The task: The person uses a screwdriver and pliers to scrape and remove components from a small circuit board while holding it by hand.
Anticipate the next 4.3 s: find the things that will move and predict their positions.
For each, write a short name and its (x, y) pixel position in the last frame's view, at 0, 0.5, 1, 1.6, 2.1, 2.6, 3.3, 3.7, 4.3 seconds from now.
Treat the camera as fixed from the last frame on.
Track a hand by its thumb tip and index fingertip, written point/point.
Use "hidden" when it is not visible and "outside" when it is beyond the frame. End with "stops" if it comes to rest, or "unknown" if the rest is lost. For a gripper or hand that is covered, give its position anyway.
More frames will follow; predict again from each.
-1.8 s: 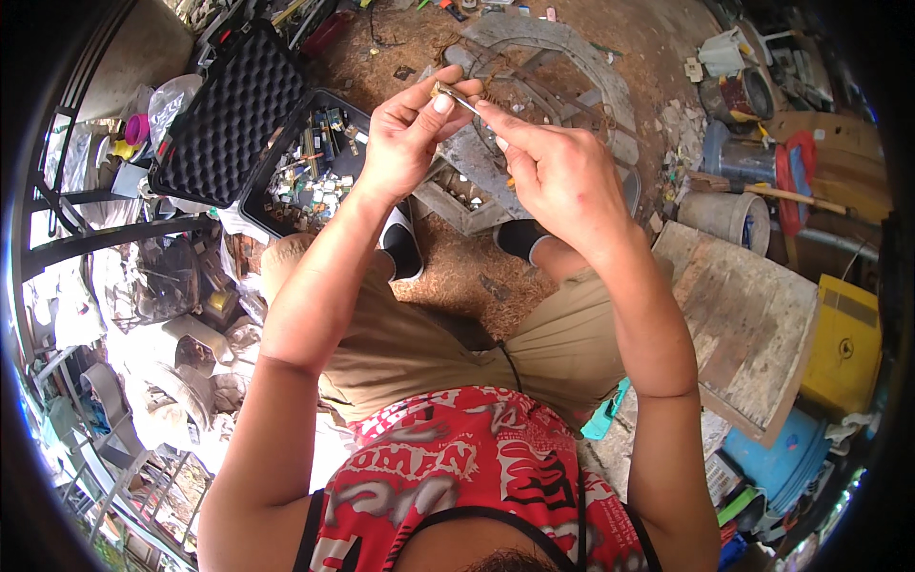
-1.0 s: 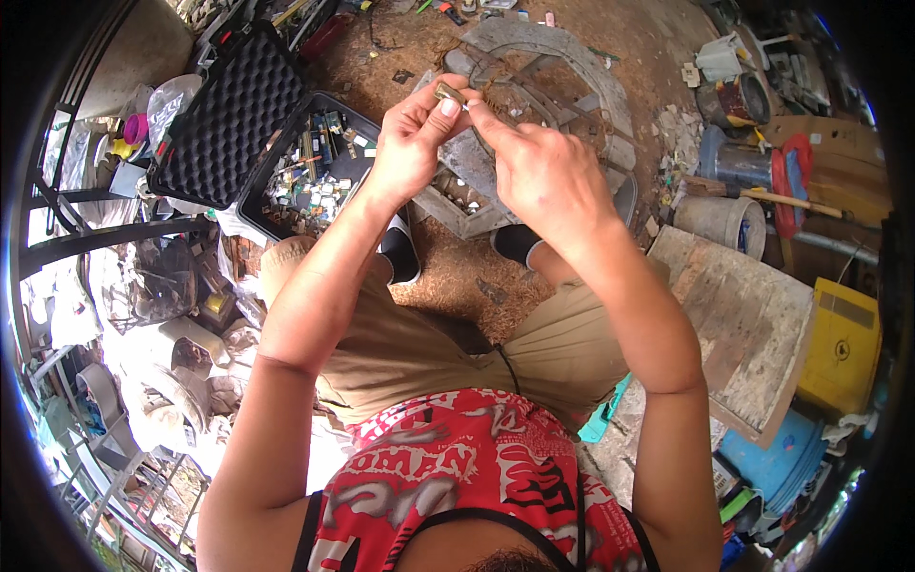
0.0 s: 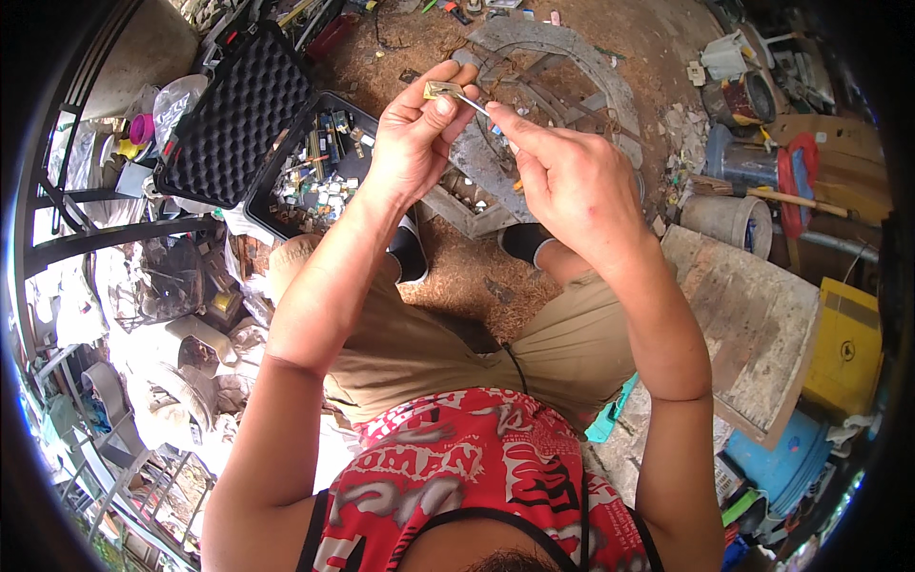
small green circuit board: (442, 90) (456, 96) (448, 85) (447, 91) (458, 95) (466, 103) (477, 117) (436, 91) (427, 81)
screwdriver with yellow and black handle: (479, 109) (475, 107) (459, 93) (459, 96) (490, 109) (484, 116) (486, 114) (573, 101) (512, 128)
left hand: (444, 99)/(449, 64) (463, 105)/(469, 73) (462, 96)/(466, 77) (464, 107)/(470, 80) (476, 103)/(471, 69) (483, 120)/(476, 86) (489, 135)/(485, 97) (449, 111)/(446, 75) (443, 85)/(432, 67)
right hand: (527, 148)/(495, 110) (518, 145)/(490, 108) (511, 129)/(484, 99) (518, 115)/(484, 103) (539, 137)/(508, 108) (529, 148)/(498, 105) (532, 132)/(495, 111) (572, 108)/(557, 89) (532, 134)/(523, 130)

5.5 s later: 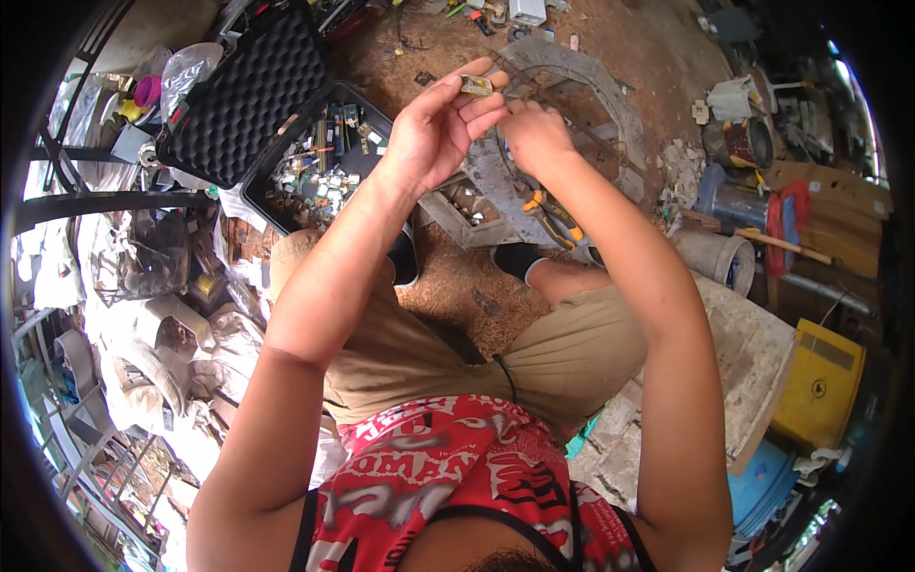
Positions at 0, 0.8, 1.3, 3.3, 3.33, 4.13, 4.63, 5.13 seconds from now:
small green circuit board: (476, 86) (498, 89) (503, 98) (516, 116) (517, 119) (506, 126) (516, 138) (533, 148)
pliers with orange and black handles: (545, 209) (552, 224) (585, 157) (560, 149) (559, 150) (554, 155) (556, 171) (583, 180)
left hand: (449, 76)/(484, 63) (486, 90)/(505, 71) (497, 101)/(511, 84) (522, 121)/(524, 107) (523, 123)/(524, 110) (504, 133)/(514, 125) (502, 138)/(519, 132) (521, 152)/(531, 135)
right hand: (515, 136)/(502, 110) (552, 249)/(568, 226) (566, 197)/(551, 176) (583, 184)/(584, 168) (582, 183)/(583, 167) (569, 193)/(559, 196) (561, 221)/(553, 219) (595, 191)/(594, 180)

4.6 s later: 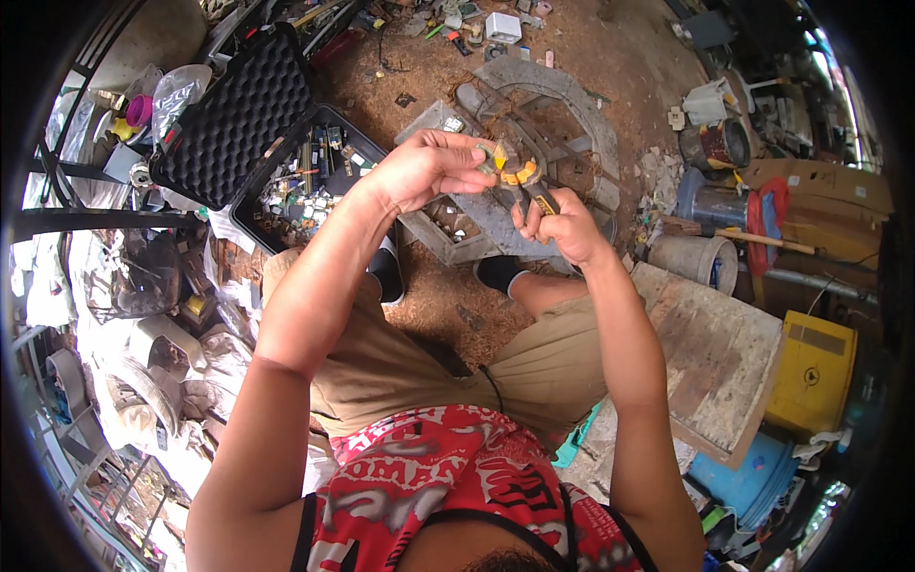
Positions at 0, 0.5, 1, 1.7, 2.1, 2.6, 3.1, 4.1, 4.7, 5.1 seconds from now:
small green circuit board: (490, 154) (506, 163) (504, 160) (517, 170) (518, 170) (524, 164) (523, 159) (511, 150) (496, 154) (487, 138)
pliers with orange and black handles: (528, 183) (553, 189) (522, 201) (565, 192) (565, 190) (549, 200) (564, 185) (553, 189) (549, 191) (578, 173)
left hand: (477, 155)/(493, 149) (494, 167)/(503, 151) (496, 144)/(493, 154) (500, 162)/(525, 148) (512, 175)/(532, 157) (521, 181)/(523, 151) (503, 160)/(516, 132) (505, 168)/(495, 127) (483, 161)/(492, 136) (473, 138)/(486, 119)
right hand: (537, 231)/(529, 230) (568, 201)/(566, 191) (514, 220)/(511, 209) (568, 208)/(558, 206) (571, 209)/(560, 206) (535, 221)/(525, 215) (575, 223)/(571, 192) (570, 232)/(569, 207) (569, 221)/(562, 217) (597, 211)/(587, 199)

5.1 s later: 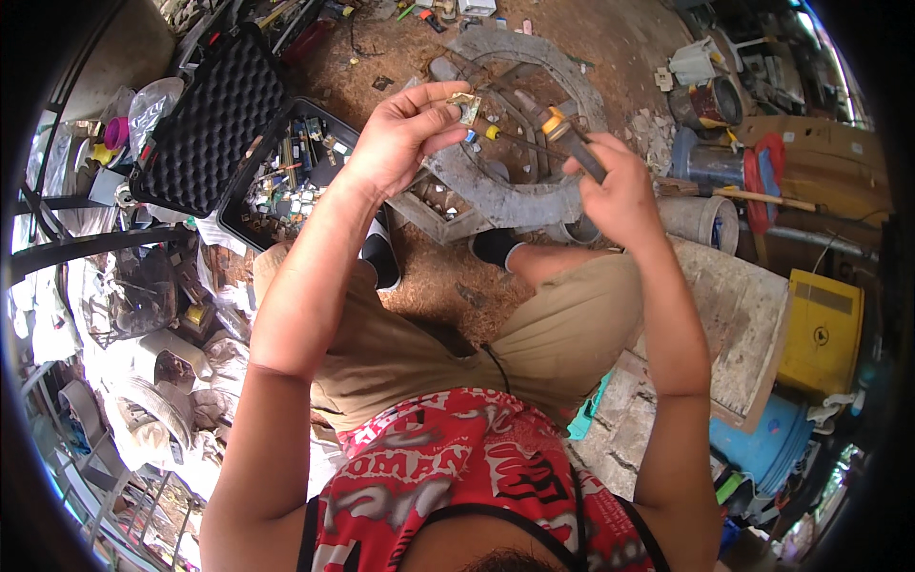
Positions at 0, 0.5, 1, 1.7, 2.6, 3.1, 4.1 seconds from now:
small green circuit board: (465, 107) (466, 115) (452, 118) (498, 144) (464, 99) (460, 95) (471, 136)
pliers with orange and black handles: (565, 136) (532, 143) (550, 140) (540, 127) (648, 183) (578, 219) (522, 186)
left hand: (449, 108)/(461, 88) (464, 120)/(465, 99) (455, 124)/(454, 102) (487, 151)/(485, 156) (450, 97)/(463, 89) (454, 102)/(457, 91) (469, 124)/(474, 117)
right hand: (589, 174)/(578, 162) (566, 183)/(557, 150) (560, 182)/(553, 156) (510, 144)/(516, 135) (618, 230)/(632, 213) (567, 232)/(557, 228) (562, 242)/(524, 217)

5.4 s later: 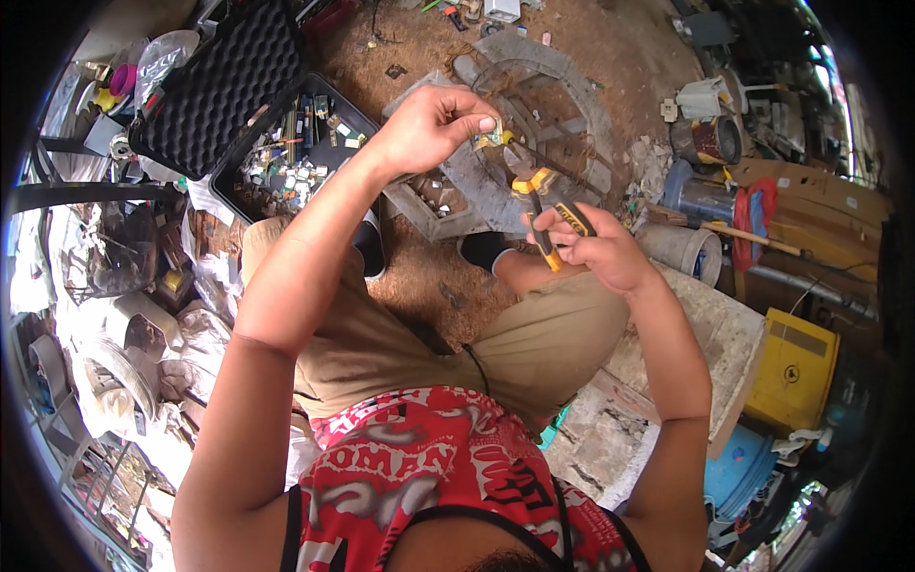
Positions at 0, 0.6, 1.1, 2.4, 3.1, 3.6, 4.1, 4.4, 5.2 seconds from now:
small green circuit board: (489, 137) (489, 149) (483, 154) (494, 146) (479, 84) (477, 92) stops
pliers with orange and black handles: (543, 199) (530, 203) (531, 197) (551, 175) (646, 176) (567, 152) (527, 133) stops
left hand: (491, 122)/(492, 120) (494, 142)/(494, 139) (496, 141)/(497, 133) (488, 140)/(477, 134) (465, 85)/(467, 89) (468, 89)/(467, 86) (473, 94)/(470, 90) stops
right hand: (569, 250)/(546, 225) (563, 252)/(537, 229) (542, 231)/(521, 215) (589, 195)/(588, 176) (659, 219)/(630, 171) (552, 195)/(548, 180) (532, 171)/(546, 145) (529, 170)/(542, 148) (518, 160)/(525, 176)

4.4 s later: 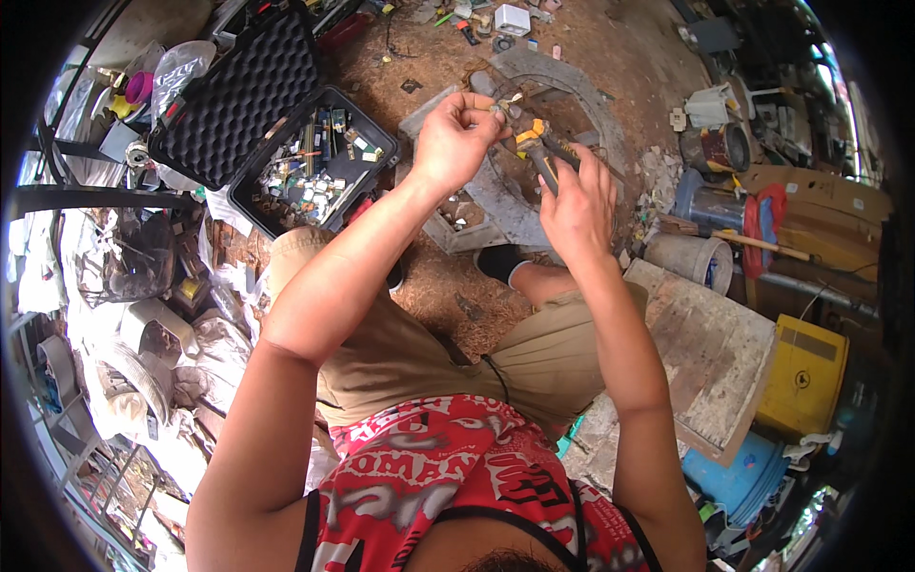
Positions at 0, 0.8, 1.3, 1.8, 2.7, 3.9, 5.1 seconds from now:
small green circuit board: (503, 107) (502, 112) (487, 164) (462, 118) (471, 103) (517, 181) hidden
pliers with orange and black handles: (540, 146) (543, 150) (547, 205) (633, 157) (565, 177) hidden (531, 200)
left hand: (499, 115)/(492, 109) (496, 113)/(494, 110) (479, 161)/(489, 152) (463, 128)/(468, 111) (467, 102)/(466, 93) (507, 173)/(511, 168) (454, 137)/(435, 126)
right hand: (547, 185)/(559, 163) (537, 175)/(543, 191) (558, 222)/(564, 246) (615, 175)/(616, 188) (572, 208)/(575, 193) (522, 207)/(530, 188) (576, 203)/(581, 181)

